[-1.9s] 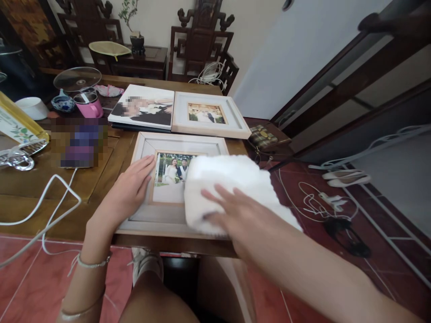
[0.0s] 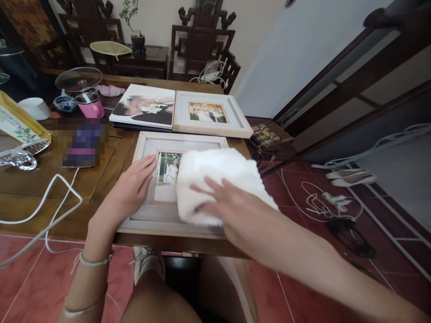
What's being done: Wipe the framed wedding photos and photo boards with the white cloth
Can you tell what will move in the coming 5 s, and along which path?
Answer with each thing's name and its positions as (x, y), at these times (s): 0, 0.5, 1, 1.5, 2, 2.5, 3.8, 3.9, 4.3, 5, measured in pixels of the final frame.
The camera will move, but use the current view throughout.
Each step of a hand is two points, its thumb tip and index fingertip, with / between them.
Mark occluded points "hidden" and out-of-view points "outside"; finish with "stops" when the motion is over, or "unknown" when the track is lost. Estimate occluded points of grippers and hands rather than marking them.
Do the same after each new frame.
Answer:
white fluffy cloth: (219, 184) (206, 158) (208, 199) (206, 155) (205, 214) (197, 143) (189, 149) (195, 168) (199, 154) (202, 195)
left hand: (153, 175)/(161, 161) (153, 175)/(161, 161) (152, 175)/(159, 161) (152, 175)/(160, 162) (152, 175)/(159, 161) (152, 175)/(160, 161) (151, 175)/(160, 161) (151, 174)/(159, 160) (153, 172)/(157, 156) (153, 172)/(152, 153)
right hand: (228, 218)/(189, 212) (208, 187)/(180, 175) (216, 236)/(178, 231) (206, 183)/(179, 169) (215, 261)/(170, 244) (197, 170)/(171, 158) (191, 177)/(165, 170) (198, 196)/(165, 193) (191, 179)/(170, 167) (189, 233)/(172, 227)

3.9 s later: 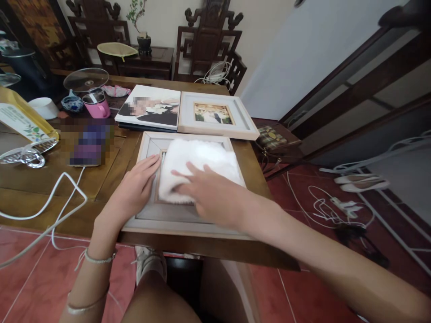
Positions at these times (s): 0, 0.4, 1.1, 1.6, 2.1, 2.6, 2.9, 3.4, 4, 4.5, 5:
white fluffy cloth: (201, 169) (205, 155) (208, 196) (210, 77) (204, 142) (246, 199) (237, 184) (227, 146) (244, 168) (233, 156) (232, 185)
left hand: (156, 174)/(164, 160) (159, 172)/(163, 156) (159, 172)/(158, 153) (160, 177)/(165, 162) (158, 175)/(165, 162) (148, 175)/(164, 163) (147, 177)/(165, 164) stops
right hand: (203, 197)/(170, 193) (196, 179)/(175, 167) (194, 235)/(176, 228) (209, 126)/(187, 124) (210, 158)/(188, 161) (266, 231)/(221, 224) (252, 207)/(215, 194) (224, 170)/(206, 162) (270, 191)/(233, 165) (233, 182)/(209, 172) (246, 216)/(209, 197)

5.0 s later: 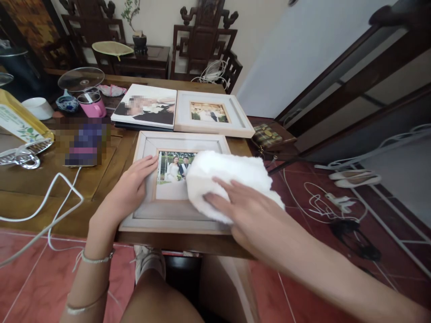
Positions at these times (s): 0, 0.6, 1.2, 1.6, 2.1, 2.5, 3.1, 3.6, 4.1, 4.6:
white fluffy cloth: (228, 183) (232, 190) (218, 144) (224, 181) (215, 161) (213, 159) (208, 169) (203, 169) (188, 192) (195, 157)
right hand: (241, 213)/(205, 195) (234, 222)/(199, 209) (215, 169)/(194, 150) (223, 215)/(192, 203) (215, 188)/(187, 175) (215, 187)/(185, 177) (209, 207)/(176, 197) (205, 201)/(173, 190) (196, 225)/(163, 219) (197, 187)/(168, 179)

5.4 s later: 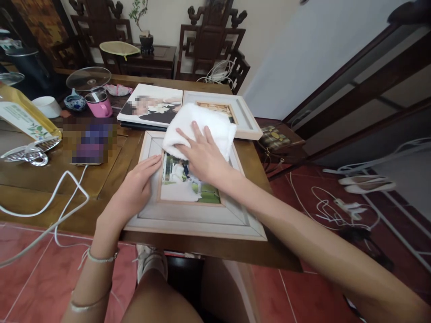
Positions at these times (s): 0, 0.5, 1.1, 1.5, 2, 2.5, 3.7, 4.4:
white fluffy cloth: (199, 133) (194, 230) (187, 163) (227, 198) (226, 72) (211, 142) (225, 142) (230, 185)
left hand: (147, 176)/(165, 161) (149, 174)/(164, 160) (160, 175)/(157, 143) (165, 177)/(163, 156) (160, 175)/(166, 160) (160, 175)/(168, 161) (155, 175)/(165, 161) (148, 179)/(166, 162)
right hand: (195, 160)/(172, 147) (205, 274)/(168, 262) (166, 192)/(154, 184) (216, 232)/(195, 228) (207, 127)/(181, 120) (218, 161)/(190, 162) (225, 168)/(202, 156) (223, 209)/(195, 194)

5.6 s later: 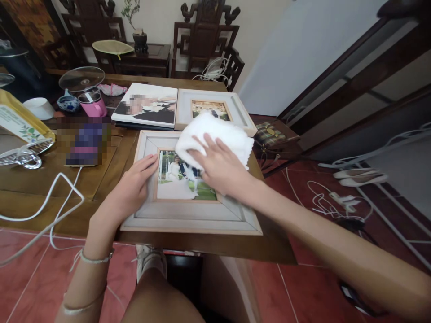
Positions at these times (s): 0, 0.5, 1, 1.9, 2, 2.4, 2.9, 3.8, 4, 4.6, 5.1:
white fluffy cloth: (214, 142) (223, 194) (211, 150) (200, 188) (204, 160) (204, 150) (193, 177) (189, 211) (191, 173) (203, 198) (208, 154)
left hand: (142, 180)/(162, 162) (144, 179)/(162, 160) (141, 181)/(161, 162) (141, 180)/(160, 161) (141, 180)/(160, 161) (140, 180)/(160, 162) (142, 180)/(160, 161) (147, 178)/(161, 161) (143, 179)/(160, 160) (144, 179)/(160, 160) (151, 174)/(160, 159)
right hand: (207, 168)/(187, 150) (221, 229)/(186, 215) (212, 177)/(184, 165) (205, 222)/(169, 210) (205, 189)/(176, 177) (206, 180)/(176, 169) (198, 209)/(164, 200) (208, 250)/(163, 251) (208, 199)/(172, 196) (211, 239)/(174, 228) (206, 182)/(182, 171)

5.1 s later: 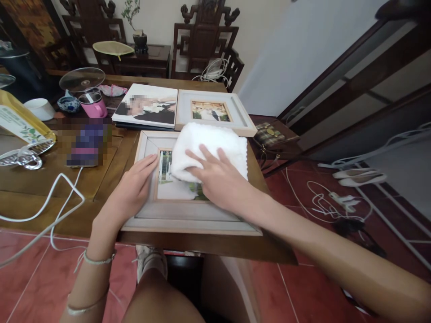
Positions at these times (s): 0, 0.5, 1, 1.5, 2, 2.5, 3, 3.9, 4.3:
white fluffy cloth: (209, 154) (181, 187) (242, 180) (167, 133) (239, 132) (225, 142) (235, 198) (233, 189) (223, 142)
right hand: (207, 182)/(183, 172) (167, 220)/(152, 218) (246, 207)/(220, 214) (173, 149)/(151, 150) (242, 144)/(221, 143) (228, 164)/(206, 158) (247, 227)/(209, 217) (241, 218)/(203, 207) (220, 168)/(199, 155)

